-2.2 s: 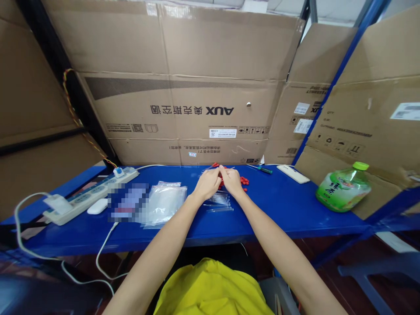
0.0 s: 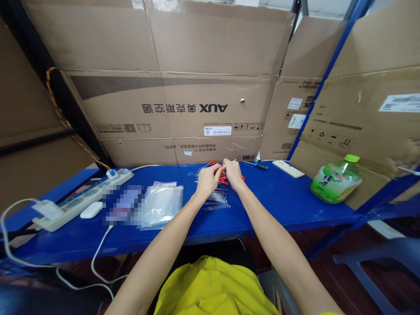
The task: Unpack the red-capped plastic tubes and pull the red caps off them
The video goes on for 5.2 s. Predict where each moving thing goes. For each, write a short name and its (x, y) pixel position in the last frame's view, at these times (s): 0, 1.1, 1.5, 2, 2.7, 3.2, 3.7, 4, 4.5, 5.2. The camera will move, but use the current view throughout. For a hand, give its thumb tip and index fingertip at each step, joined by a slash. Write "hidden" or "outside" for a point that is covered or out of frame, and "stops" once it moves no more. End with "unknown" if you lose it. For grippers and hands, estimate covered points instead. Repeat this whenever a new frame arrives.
clear plastic tube: (232, 163) (224, 164) (224, 164) (224, 165) (225, 162) (223, 162) (222, 164) (222, 163) (225, 161) (215, 165)
left hand: (224, 167)/(223, 175) (215, 176)/(215, 180) (217, 175)/(214, 178) (217, 176)/(214, 178) (215, 170)/(218, 172) (216, 173)/(215, 178) (216, 173)/(213, 177) (217, 170)/(213, 176) (222, 170)/(221, 176) (206, 167)/(206, 168)
right hand: (224, 160)/(227, 169) (215, 164)/(217, 180) (214, 165)/(216, 179) (214, 165)/(214, 178) (217, 159)/(218, 172) (216, 162)/(216, 177) (213, 162)/(214, 177) (212, 162)/(214, 177) (217, 161)/(221, 174) (218, 162)/(217, 167)

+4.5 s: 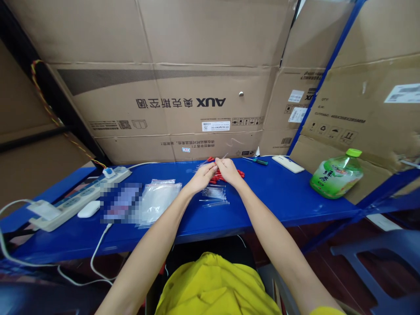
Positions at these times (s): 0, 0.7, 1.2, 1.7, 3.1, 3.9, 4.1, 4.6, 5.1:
clear plastic tube: (223, 157) (213, 161) (209, 183) (210, 187) hidden hidden hidden hidden hidden
clear plastic tube: hidden hidden hidden hidden (207, 174) (206, 159) (205, 162) stops
left hand: (220, 167)/(219, 173) (204, 163)/(204, 164) (201, 167)/(203, 164) (206, 167)/(206, 169) (214, 179)/(215, 178) (200, 156)/(202, 153) (204, 158)/(205, 158) (206, 163)/(206, 170) (203, 159)/(202, 168)
right hand: (215, 157)/(220, 171) (216, 158)/(215, 164) (213, 186)/(211, 185) (212, 189)/(211, 188) (239, 166)/(238, 166) (217, 161)/(215, 161) (210, 165)/(207, 166) (209, 169)/(208, 169) (207, 167)/(208, 168)

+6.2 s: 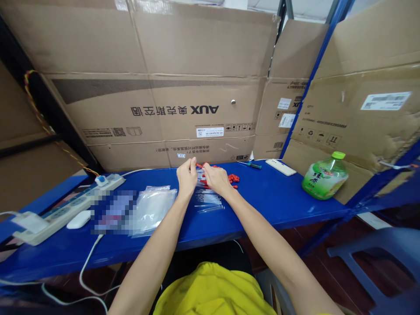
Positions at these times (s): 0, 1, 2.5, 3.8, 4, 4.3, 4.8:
clear plastic tube: (200, 165) (217, 165) (222, 163) (204, 189) (205, 191) (205, 193) hidden
left hand: (195, 159)/(195, 171) (208, 176)/(215, 176) (214, 176)/(216, 179) (194, 171)/(196, 169) (197, 172)/(200, 170) (202, 174)/(201, 171) (204, 171)/(207, 168)
right hand: (203, 170)/(204, 172) (210, 164)/(211, 178) (215, 160)/(217, 173) (207, 193)/(207, 191) (207, 195)/(207, 193) (206, 194)/(208, 192) (211, 174)/(211, 173)

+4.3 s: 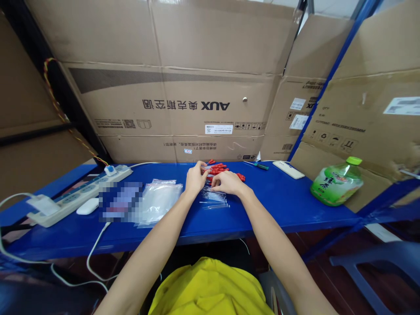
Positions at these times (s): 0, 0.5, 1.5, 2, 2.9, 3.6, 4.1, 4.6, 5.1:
clear plastic tube: hidden hidden (199, 162) (214, 157) (223, 162) stops
red cap: hidden hidden (197, 160) (201, 160) (216, 167) (219, 167) (221, 167) (219, 169) (217, 168)
left hand: (209, 171)/(208, 167) (211, 168)/(213, 165) (203, 159)/(202, 159) (201, 156)/(198, 160) (216, 172)/(223, 172) (219, 171)/(224, 174) (221, 169)/(223, 174) (218, 175)/(220, 176) (217, 174)/(223, 174)
right hand: (212, 190)/(214, 189) (217, 171)/(218, 170) (245, 174)/(249, 175) (220, 160)/(224, 154) (218, 163)/(216, 173) (223, 160)/(220, 172) (225, 159)/(223, 172) (224, 158)/(221, 174) (221, 159)/(218, 173)

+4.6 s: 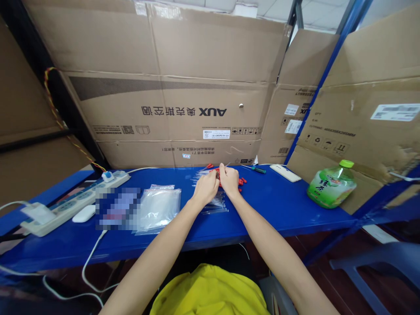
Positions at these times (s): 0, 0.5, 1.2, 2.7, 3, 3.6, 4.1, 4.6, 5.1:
clear plastic tube: (226, 166) (224, 167) (229, 163) (229, 165) (233, 164) (228, 167) (230, 164) (234, 163) (227, 165)
left hand: (217, 179)/(219, 180) (216, 178)/(221, 179) (220, 176)/(221, 181) (219, 177)/(226, 176) (221, 176)/(224, 178) (220, 180)/(227, 176) (217, 182)/(227, 178) (222, 177)/(222, 183) (219, 178)/(224, 178)
right hand: (222, 163)/(220, 178) (219, 164)/(216, 177) (224, 161)/(223, 176) (224, 162)/(219, 175) (228, 160)/(225, 175) (222, 163)/(220, 177) (224, 162)/(219, 175) (229, 159)/(226, 174) (221, 163)/(219, 174)

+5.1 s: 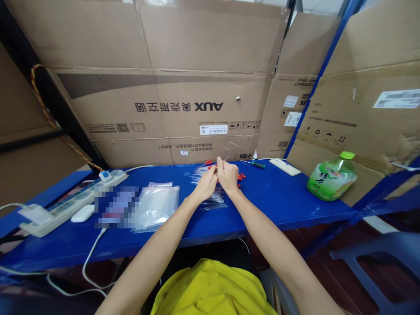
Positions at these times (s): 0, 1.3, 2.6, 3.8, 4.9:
clear plastic tube: (224, 161) (219, 162) (208, 189) hidden hidden
red cap: (216, 168) (210, 166) hidden (238, 173) hidden
red-capped plastic tube: hidden hidden hidden (207, 177) (207, 164)
left hand: (217, 174)/(222, 174) (212, 170)/(213, 170) (203, 174)/(204, 171) (212, 180)/(216, 178) (202, 161)/(202, 159)
right hand: (219, 158)/(217, 170) (223, 157)/(219, 165) (210, 192)/(209, 190) (238, 172)/(241, 173) (214, 165)/(214, 168)

